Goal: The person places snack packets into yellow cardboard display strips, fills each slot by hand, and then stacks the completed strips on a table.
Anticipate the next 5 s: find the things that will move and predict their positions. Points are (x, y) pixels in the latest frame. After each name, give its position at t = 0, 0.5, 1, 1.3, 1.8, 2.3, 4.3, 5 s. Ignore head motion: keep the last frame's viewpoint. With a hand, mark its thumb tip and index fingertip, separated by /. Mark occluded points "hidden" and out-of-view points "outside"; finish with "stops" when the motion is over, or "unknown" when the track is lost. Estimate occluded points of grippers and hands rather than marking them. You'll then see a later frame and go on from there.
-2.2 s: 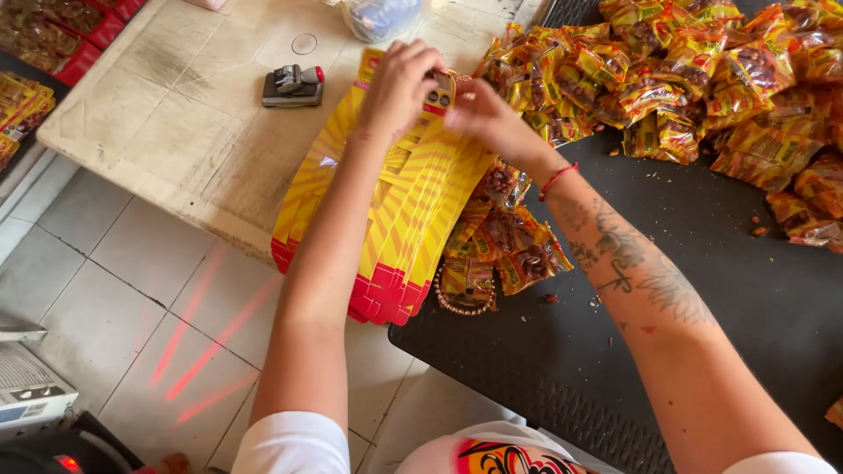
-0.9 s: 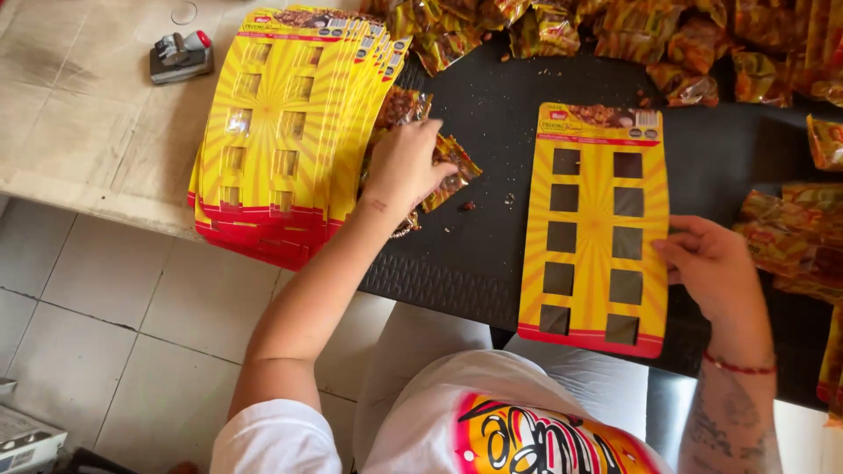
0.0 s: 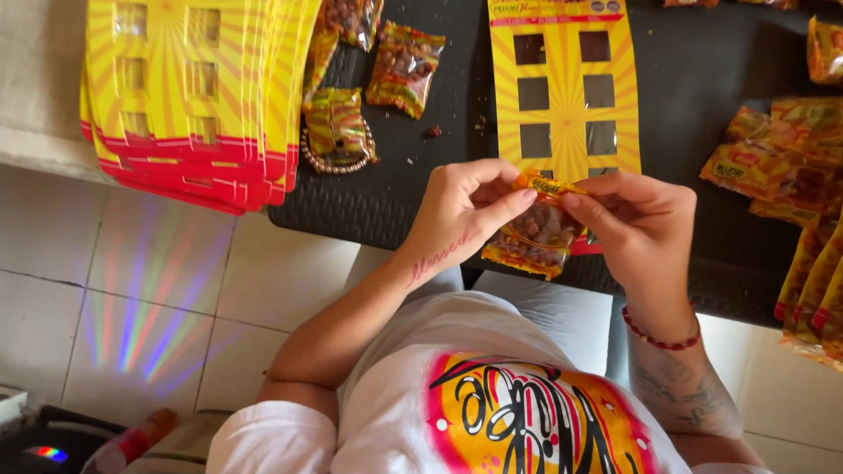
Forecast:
orange snack packet: (537, 226) (535, 274) (517, 224) (516, 231) (521, 240) stops
orange snack packet: hidden hidden hidden hidden (565, 126) (548, 199) (511, 195) (511, 195)
left hand: (536, 200)/(535, 195) (520, 245)/(518, 249) (493, 171)/(481, 168) outside (567, 87)/(565, 105) (526, 171)/(540, 177) unknown
right hand: (563, 193)/(571, 191) (566, 252)/(565, 249) (496, 256)/(495, 213) (496, 276)/(495, 224) (625, 183)/(628, 140) (576, 221)/(592, 208) (582, 100)/(614, 30) (590, 67)/(609, 63)

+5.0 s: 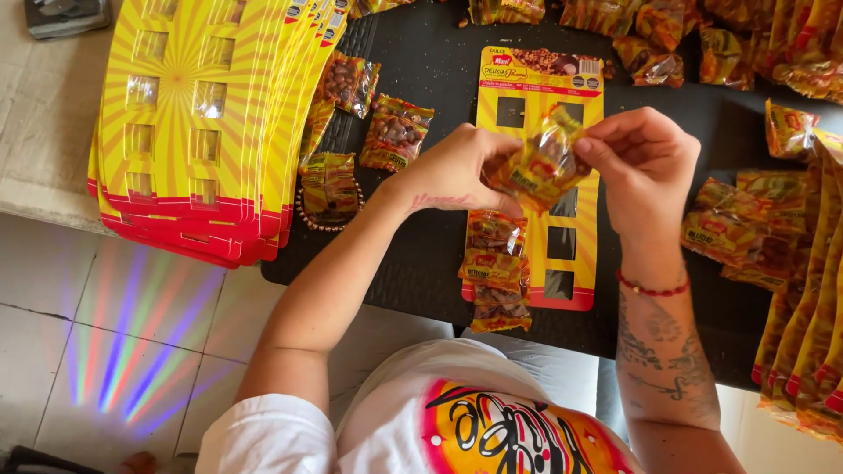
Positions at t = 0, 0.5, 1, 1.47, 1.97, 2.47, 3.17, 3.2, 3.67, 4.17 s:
orange snack packet: (543, 163) (501, 202) stops
orange snack packet: hidden hidden hidden (526, 144) (513, 171) (505, 157) stops
orange snack packet: hidden hidden hidden hidden hidden hidden hidden hidden (551, 101) (508, 154)
left hand: (520, 213)/(532, 175) (495, 172)/(488, 171) (395, 26)/outside (533, 111)/(563, 82) (517, 144)/(510, 150) (479, 122)/(474, 124) unknown
right hand: (570, 142)/(586, 140) (527, 175)/(533, 162) (491, 200)/(492, 175) (539, 156)/(551, 136) (540, 145)/(543, 144) (537, 132)/(548, 124) (525, 147)/(528, 126) (528, 143)/(531, 120) (576, 106)/(583, 123) (535, 137)/(552, 110)

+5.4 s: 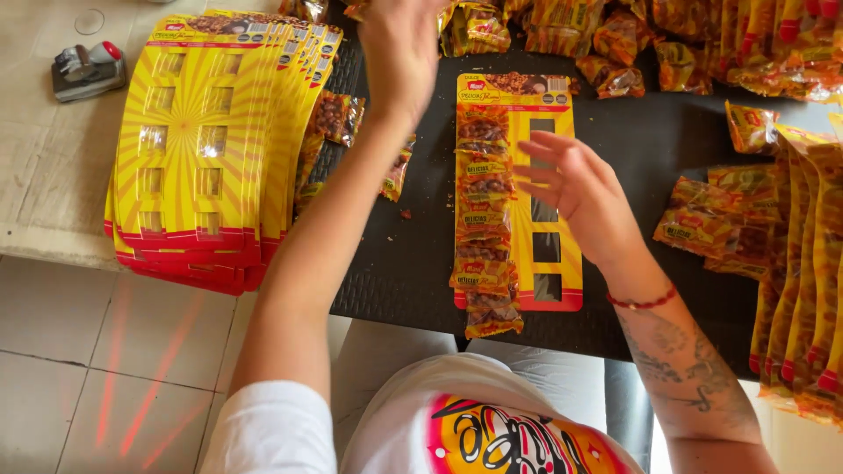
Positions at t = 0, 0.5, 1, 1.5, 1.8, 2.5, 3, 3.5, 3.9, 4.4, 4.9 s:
orange snack packet: hidden (558, 265) (554, 300) (544, 308) (558, 306) (550, 309) stops
orange snack packet: hidden hidden hidden hidden hidden (640, 131) (548, 253) (567, 257) (554, 332) (549, 255) (549, 263)
right hand: (564, 155)/(535, 132) (587, 235)/(586, 233) (621, 313)/(658, 310) (558, 276)/(581, 268) (584, 236)/(603, 232) (675, 117)/(674, 123) (565, 303)/(553, 297) (593, 287)/(602, 291) (576, 307)/(592, 297) (571, 221)/(582, 205) (663, 87)/(698, 99)

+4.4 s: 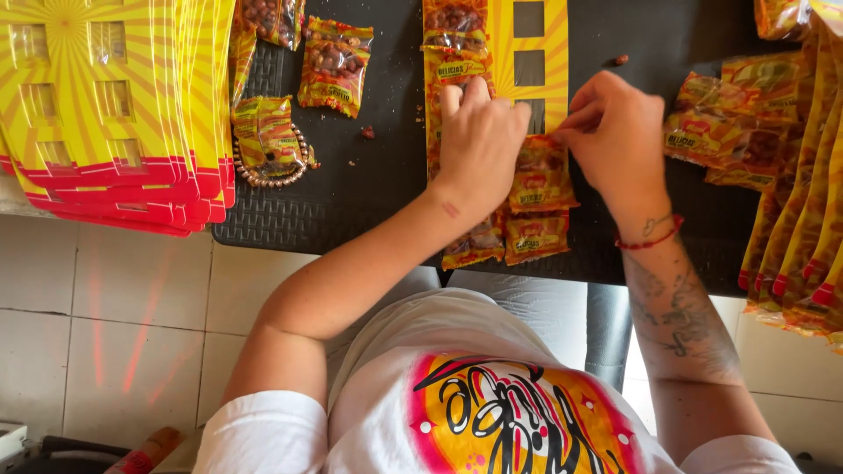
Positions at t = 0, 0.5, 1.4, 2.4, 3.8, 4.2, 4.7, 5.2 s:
orange snack packet: hidden outside (541, 147) (529, 139) stops
orange snack packet: hidden hidden hidden outside (530, 77) (529, 79) (525, 88) (525, 88)
orange snack packet: hidden hidden hidden hidden outside outside outside (539, 50)
left hand: (494, 126)/(516, 134) (583, 193)/(565, 140) (535, 107)/(523, 111) (580, 82)/(573, 43) (516, 45)/(518, 37) (550, 115)/(525, 76) outside (553, 27)/(544, 44)
right hand: (566, 132)/(580, 111) outside (569, 110)/(582, 71) outside (545, 55)/(559, 37) outside (526, 14)/(536, 17) (559, 45)/(575, 34)

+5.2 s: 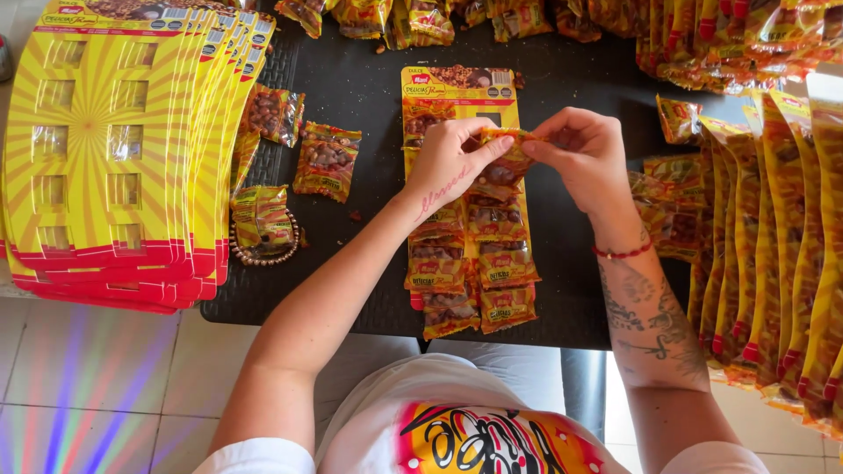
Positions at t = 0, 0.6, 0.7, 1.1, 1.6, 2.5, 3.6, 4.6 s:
yellow cardboard display strip: (465, 184) (465, 184) (465, 184) (471, 201) (479, 240) outside hidden hidden
yellow cardboard display strip: (88, 129) (88, 129) (88, 129) (88, 129) (88, 129) (88, 129) (88, 129) (94, 166)
orange snack packet: (503, 155) (490, 126) (488, 128) hidden hidden hidden hidden hidden
left hand: (512, 138)/(506, 148) (450, 103)/(460, 106) (447, 104)/(456, 103) (481, 107)/(439, 59) (445, 214)/(418, 257) outside outside (210, 1)/outside
right hand: (518, 146)/(530, 138) (506, 101)/(507, 97) (492, 104)/(497, 91) (440, 351)/(465, 238) (526, 353)/(522, 334) (580, 312)/(613, 284) (597, 303)/(610, 295) (232, 105)/(219, 40)

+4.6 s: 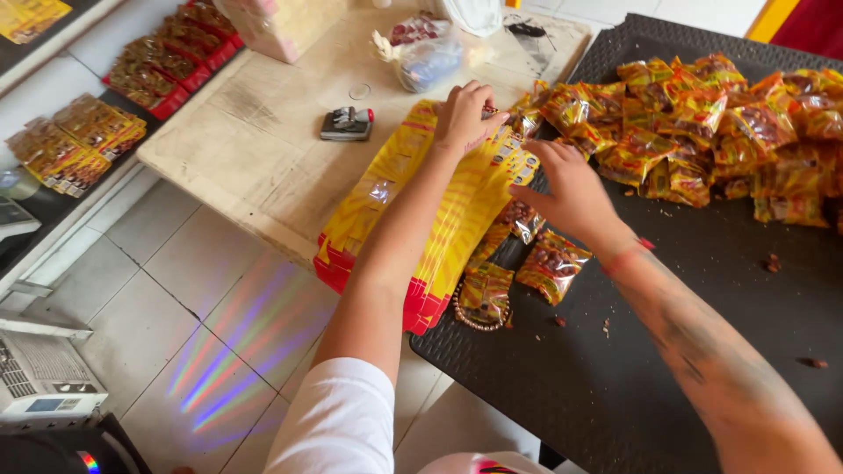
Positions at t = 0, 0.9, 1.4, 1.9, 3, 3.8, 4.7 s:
yellow cardboard display strip: (393, 198) (560, 281) (738, 370) (717, 289) stops
orange snack packet: hidden hidden hidden (691, 149) (776, 355) (636, 374) (634, 389)
right hand: (511, 192)/(523, 149) (458, 207)/(493, 129) (782, 358)/(794, 368) (740, 317)/(808, 299) (758, 333)/(748, 336) (641, 346)/(649, 356) (754, 195)/(784, 200)

